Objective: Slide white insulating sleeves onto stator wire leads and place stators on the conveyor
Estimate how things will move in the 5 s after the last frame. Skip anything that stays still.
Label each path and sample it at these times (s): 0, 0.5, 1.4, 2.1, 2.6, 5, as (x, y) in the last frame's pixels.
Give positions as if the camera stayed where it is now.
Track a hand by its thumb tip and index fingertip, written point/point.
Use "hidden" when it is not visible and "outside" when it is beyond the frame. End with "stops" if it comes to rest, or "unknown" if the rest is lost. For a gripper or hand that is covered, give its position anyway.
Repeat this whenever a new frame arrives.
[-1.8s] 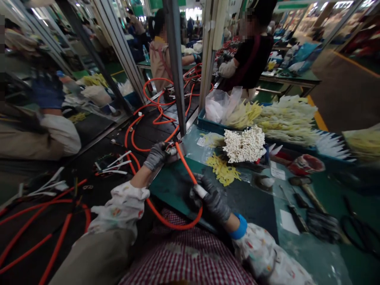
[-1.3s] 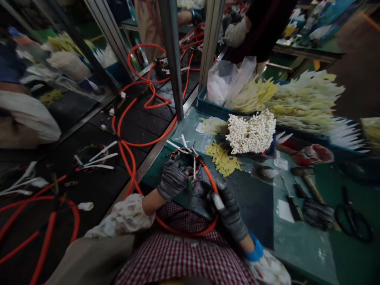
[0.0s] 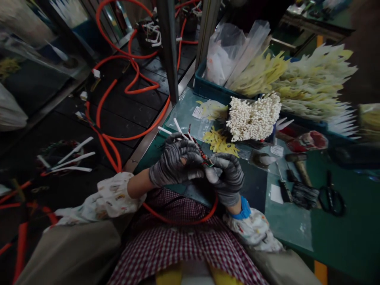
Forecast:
stator with orange cable and white sleeves: (184, 150) (181, 150) (182, 151) (184, 150) (179, 148) (195, 159)
left hand: (201, 169)/(201, 163) (203, 132)/(202, 131) unknown
right hand: (208, 165)/(206, 163) (191, 166)/(192, 164) (202, 160)/(201, 159) (207, 158)/(205, 157) (180, 157)/(178, 154) (197, 181)/(193, 173)

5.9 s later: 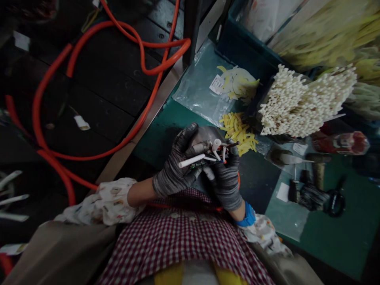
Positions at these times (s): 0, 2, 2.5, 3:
stator with orange cable and white sleeves: (207, 147) (197, 150) (205, 150) (197, 152)
small white glue bottle: (288, 158) (284, 154) (223, 180) (214, 182)
left hand: (202, 167)/(209, 144) (195, 166)/(197, 140) (199, 167)/(201, 145) (194, 172)/(193, 157)
right hand: (202, 165)/(206, 152) (281, 153)/(285, 152) (216, 184)/(218, 172) (202, 184)/(198, 174)

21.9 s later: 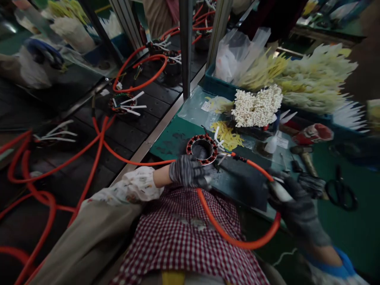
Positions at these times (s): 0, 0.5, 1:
left hand: (210, 189)/(208, 180) (195, 169)/(205, 163) (219, 158)/(220, 142)
right hand: (268, 182)/(265, 174) (264, 178)/(260, 169) (248, 164)/(242, 153)

